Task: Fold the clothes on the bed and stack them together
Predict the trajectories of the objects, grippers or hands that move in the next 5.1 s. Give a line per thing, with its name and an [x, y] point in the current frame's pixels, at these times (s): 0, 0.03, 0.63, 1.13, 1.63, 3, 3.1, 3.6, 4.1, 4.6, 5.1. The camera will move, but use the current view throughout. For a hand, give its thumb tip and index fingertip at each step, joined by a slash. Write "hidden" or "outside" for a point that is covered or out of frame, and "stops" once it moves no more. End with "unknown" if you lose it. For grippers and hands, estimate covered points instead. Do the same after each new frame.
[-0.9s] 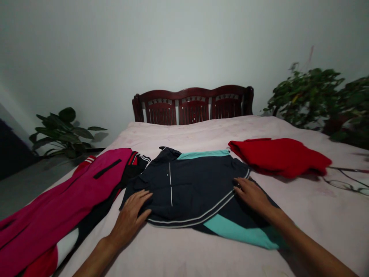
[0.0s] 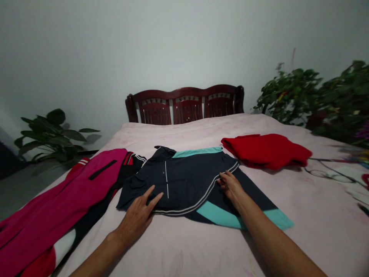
navy jacket with teal panels: [193, 185] [193, 184] [188, 180] [190, 180] [183, 182] [189, 180] [189, 181] [187, 181] [188, 182] [190, 183] [189, 187]
left hand: [150, 209]/[162, 194] [152, 210]/[163, 194] [146, 198]/[150, 190] [142, 196]/[146, 191] unknown
right hand: [220, 174]/[225, 171] [220, 173]/[225, 169] [209, 172]/[205, 167] [244, 204]/[242, 203] [226, 185]/[233, 188] [245, 155]/[244, 151] [249, 171]/[244, 169] [248, 198]/[243, 195] [243, 195]/[247, 182] [254, 186]/[247, 176] [252, 192]/[248, 187]

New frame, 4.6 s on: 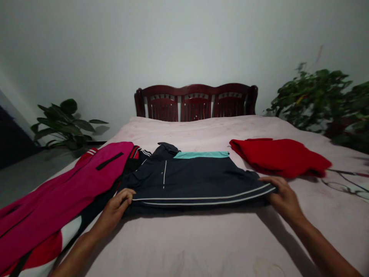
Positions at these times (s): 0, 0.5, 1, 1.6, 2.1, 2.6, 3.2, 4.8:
navy jacket with teal panels: [195, 183] [193, 187] [193, 188] [196, 189] [191, 191] [188, 195] [189, 190] [192, 196]
left hand: [131, 199]/[129, 205] [132, 211]/[141, 206] [120, 210]/[122, 208] [128, 209]/[128, 211] [123, 222]/[123, 224] [149, 173]/[149, 175] [157, 161]/[150, 151] [153, 171]/[149, 178]
right hand: [265, 193]/[257, 182] [262, 200]/[256, 193] [258, 206]/[248, 194] [164, 210]/[160, 205] [214, 215]/[206, 198] [214, 166]/[211, 163] [196, 159]/[196, 157] unknown

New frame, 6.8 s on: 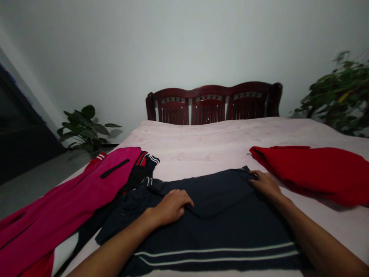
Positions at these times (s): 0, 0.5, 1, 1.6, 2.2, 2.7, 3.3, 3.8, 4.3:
navy jacket with teal panels: [208, 222] [206, 220] [217, 217] [215, 215] [215, 215] [215, 215] [208, 214] [207, 218] [202, 219]
left hand: [180, 208]/[193, 206] [160, 191]/[162, 190] [175, 183]/[179, 182] [192, 195]/[191, 182] [186, 190]/[182, 178] [193, 230]/[194, 208] [163, 233]/[178, 226] [272, 233]/[261, 197] [252, 197]/[238, 177]

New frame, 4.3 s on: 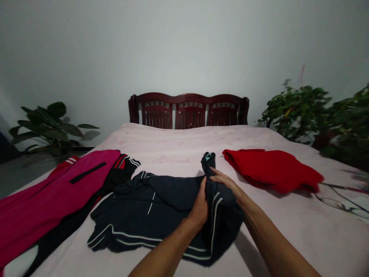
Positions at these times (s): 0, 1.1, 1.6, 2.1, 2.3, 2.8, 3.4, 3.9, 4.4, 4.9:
navy jacket with teal panels: [176, 214] [165, 214] [164, 212] [185, 220] [176, 221] [161, 222] [161, 220] [160, 217] [158, 218] [169, 217]
left hand: [216, 190]/[208, 175] [166, 236]/[171, 230] [175, 221]/[177, 208] [208, 215]/[203, 199] [191, 204]/[199, 195] [147, 217]/[151, 203] [141, 208]/[148, 190] [160, 234]/[162, 210] [142, 237]/[146, 216] [122, 220]/[123, 209]
right hand: [210, 177]/[207, 168] [179, 190]/[181, 179] [200, 192]/[209, 187] [216, 191]/[209, 193] [196, 181]/[194, 178] [166, 198]/[161, 191] [170, 192]/[175, 179] [161, 190]/[164, 177] [181, 186]/[181, 186] [186, 197]/[184, 189]

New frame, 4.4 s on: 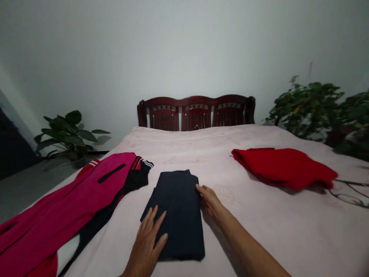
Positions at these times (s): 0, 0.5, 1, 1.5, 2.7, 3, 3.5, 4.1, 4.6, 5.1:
navy jacket with teal panels: [176, 214] [189, 211] [246, 182] [287, 160] stops
left hand: [163, 231]/[164, 212] [143, 215]/[142, 207] unknown
right hand: [194, 184]/[193, 185] [201, 194]/[197, 187] unknown

